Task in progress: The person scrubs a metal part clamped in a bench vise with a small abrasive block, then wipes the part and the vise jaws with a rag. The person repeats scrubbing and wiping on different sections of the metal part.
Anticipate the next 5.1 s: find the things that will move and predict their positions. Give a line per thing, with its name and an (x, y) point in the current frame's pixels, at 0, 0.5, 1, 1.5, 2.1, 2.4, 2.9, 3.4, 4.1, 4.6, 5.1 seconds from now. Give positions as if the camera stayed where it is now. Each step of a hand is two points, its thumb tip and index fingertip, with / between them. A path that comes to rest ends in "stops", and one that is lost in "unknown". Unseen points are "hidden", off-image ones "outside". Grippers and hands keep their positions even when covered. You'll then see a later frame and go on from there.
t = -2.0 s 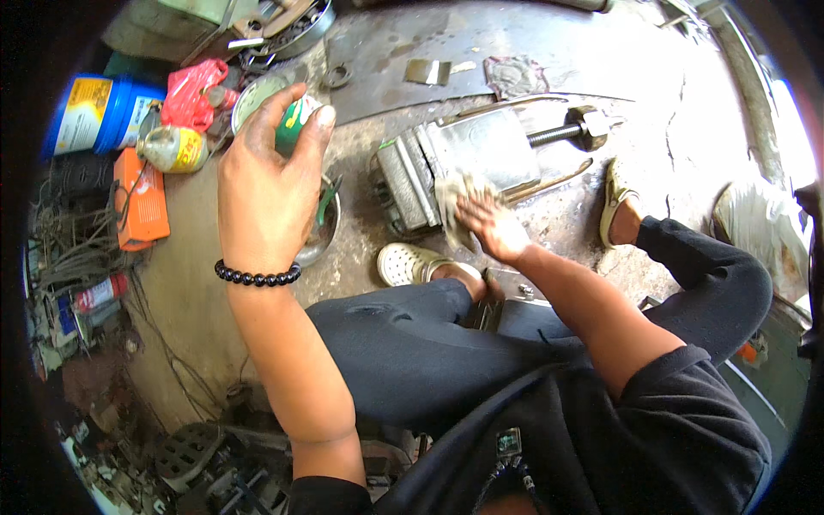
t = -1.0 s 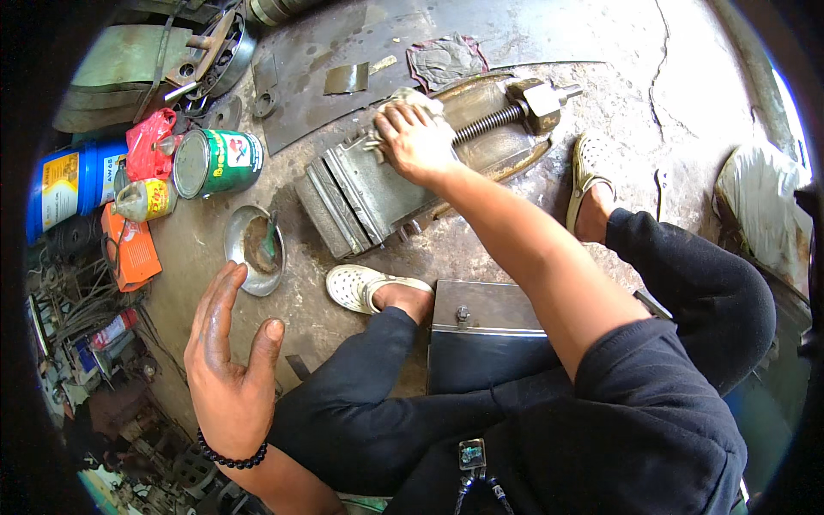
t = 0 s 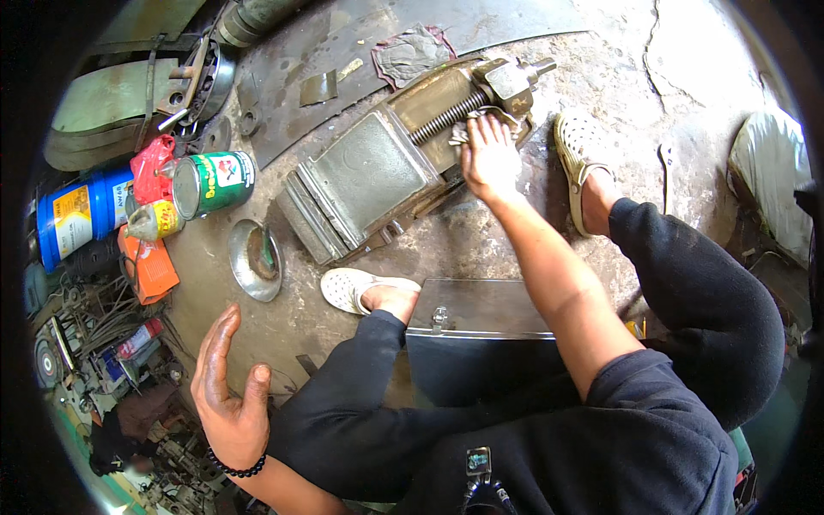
dirty beige rag: (479, 126) (513, 144) (455, 147) (454, 141) (476, 152) (452, 144) (446, 144) (451, 146) (457, 182) (448, 140) (478, 135)
left hand: (268, 367)/(232, 317) (285, 371)/(243, 315) (290, 369)/(255, 316) (310, 362)/(282, 309) (330, 361)/(301, 302) (328, 377)/(293, 319) (336, 385)/(303, 329) (330, 382)/(294, 324) (333, 374)/(303, 317) (341, 382)/(308, 318) (361, 376)/(335, 316)
right hand: (466, 151)/(469, 124) (503, 152)/(503, 148) (462, 146)/(468, 117) (447, 167)/(428, 148) (486, 153)/(485, 129) (456, 168)/(447, 133) (457, 169)/(437, 154) (459, 163)/(447, 133) (466, 191)/(458, 172) (450, 165)/(426, 143) (475, 173)/(458, 128)

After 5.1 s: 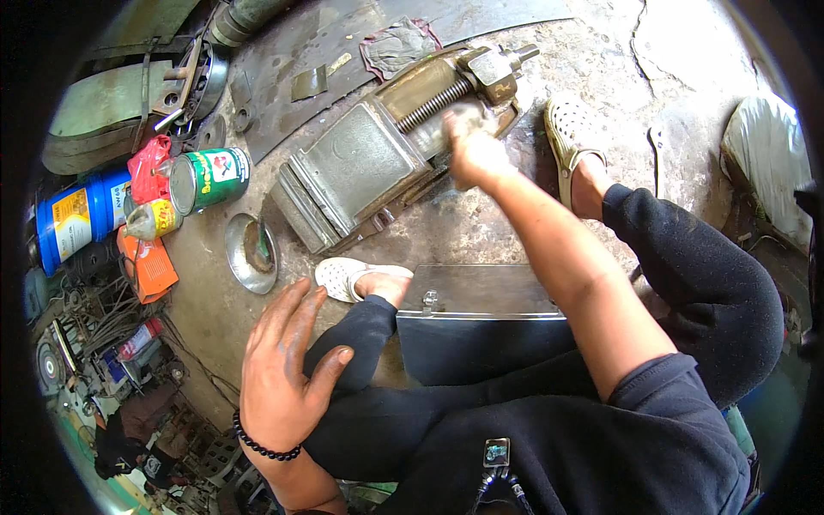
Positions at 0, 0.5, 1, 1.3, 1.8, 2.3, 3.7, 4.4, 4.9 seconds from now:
dirty beige rag: (465, 122) (443, 135) (442, 144) (454, 147) (470, 122) (476, 195) (434, 151) (462, 128) (416, 163)
left hand: (347, 353)/(320, 293) (351, 363)/(326, 305) (356, 367)/(335, 311) (361, 374)/(342, 318) (367, 372)/(354, 320) (374, 380)/(363, 321) (362, 245)/(355, 212) (378, 236)/(371, 205) (398, 158)/(414, 160)
right hand: (463, 159)/(445, 116) (464, 168)/(437, 136) (453, 157)/(442, 111) (471, 156)/(450, 112) (467, 142)/(462, 114) (500, 212)/(461, 175) (446, 165)/(422, 147) (487, 149)/(471, 122) (459, 186)/(429, 150)

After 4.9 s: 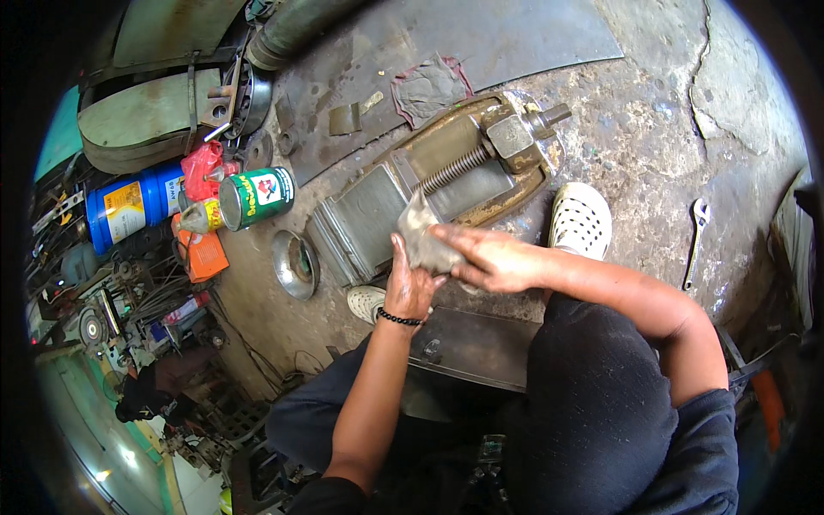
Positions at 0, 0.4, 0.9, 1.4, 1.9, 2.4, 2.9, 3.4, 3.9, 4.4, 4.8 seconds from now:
dirty beige rag: (426, 236) (358, 152) (433, 154) (440, 160) (427, 148) (405, 106) (437, 157) (443, 152) (466, 134) (426, 97) (469, 132)
left hand: (409, 231)/(431, 224) (344, 133)/(337, 116) (422, 171)/(424, 126) (421, 180)/(431, 134) (408, 158)/(413, 115) (403, 135)/(388, 97) (420, 179)/(446, 111) (436, 176)/(446, 110) (477, 155)/(462, 116) (434, 103)/(412, 91) (473, 149)/(474, 107)
right hand: (462, 267)/(438, 227) (558, 212)/(546, 182) (606, 186)/(597, 171) (611, 203)/(610, 184) (647, 206)/(647, 187) (640, 198)/(642, 179) (650, 216)/(653, 198) (647, 205)/(649, 187) (646, 202)/(649, 184) (658, 210)/(663, 193) (660, 211)/(665, 194)

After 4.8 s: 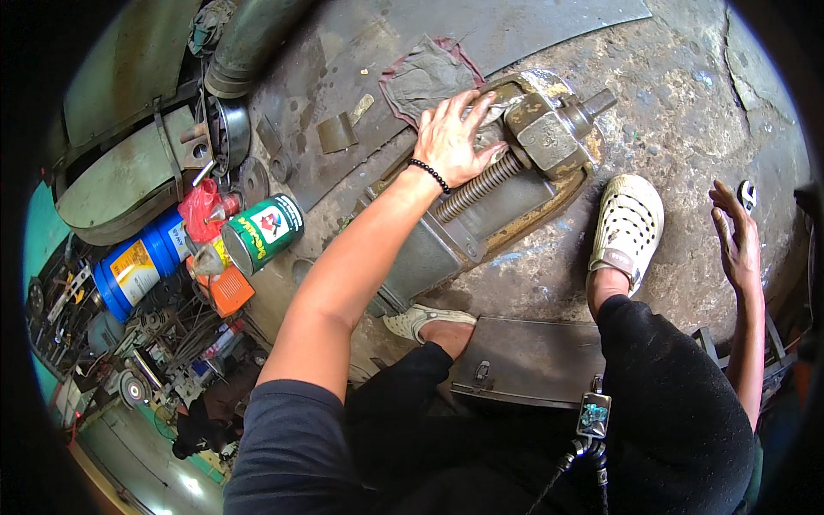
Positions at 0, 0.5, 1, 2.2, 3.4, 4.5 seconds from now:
dirty beige rag: (487, 127) (412, 88) (467, 105) (484, 115) (439, 111) (497, 100)
left hand: (495, 147)/(486, 96) (417, 81)/(399, 78) (461, 92)/(442, 91) (505, 145)/(477, 94) (444, 84)/(429, 72) (497, 115)/(465, 93)
right hand: (713, 205)/(715, 181) (714, 197)/(715, 171) (702, 187)/(702, 161) (721, 220)/(723, 196) (727, 227)/(728, 205) (723, 221)/(725, 197)

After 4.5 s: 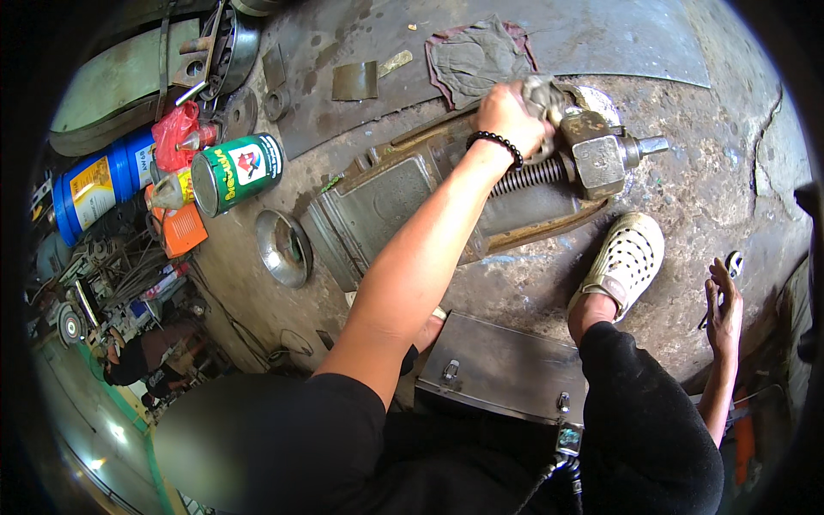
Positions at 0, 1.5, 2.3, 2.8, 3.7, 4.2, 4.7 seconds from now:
dirty beige rag: (541, 103) (596, 87) (607, 62) (570, 104) (590, 108) (557, 63) (630, 284)
left hand: (537, 117)/(511, 84) (600, 104)/(582, 70) (612, 74)/(587, 48) (602, 101)/(571, 77) (588, 95)/(558, 90) (579, 20)/outside (558, 283)/(544, 256)
right hand: (710, 280)/(716, 260) (715, 275)/(721, 255) (712, 276)/(719, 254) (712, 280)/(719, 262) (709, 282)/(718, 261) (728, 252)/(733, 224) (649, 307)/(652, 251)

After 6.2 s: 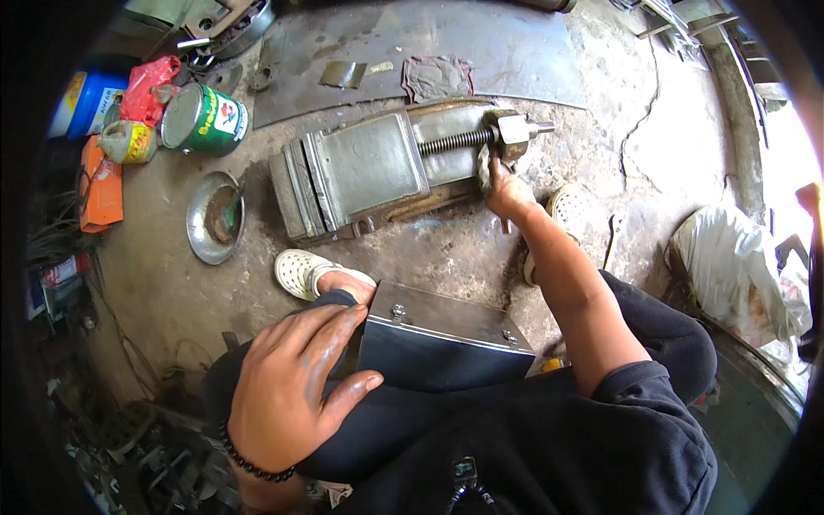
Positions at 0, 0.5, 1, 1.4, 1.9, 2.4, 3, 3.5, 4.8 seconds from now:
dirty beige rag: (487, 171) (487, 168) (484, 159) (529, 194) (473, 184) (478, 182) (443, 200) (465, 162) (453, 163)
left hand: (376, 379)/(356, 310) (383, 385)/(361, 315) (378, 372)/(358, 302) (375, 376)/(354, 309) (376, 369)/(358, 302) (378, 367)/(360, 304) (390, 362)/(374, 297) (386, 367)/(368, 303) (405, 368)/(395, 309)
right hand: (493, 194)/(500, 153) (477, 178)/(497, 157) (479, 180)/(489, 150) (522, 192)/(537, 178) (476, 194)/(480, 169) (474, 188)/(495, 159) (452, 210)/(450, 185) (465, 180)/(470, 153) (443, 194)/(429, 172)

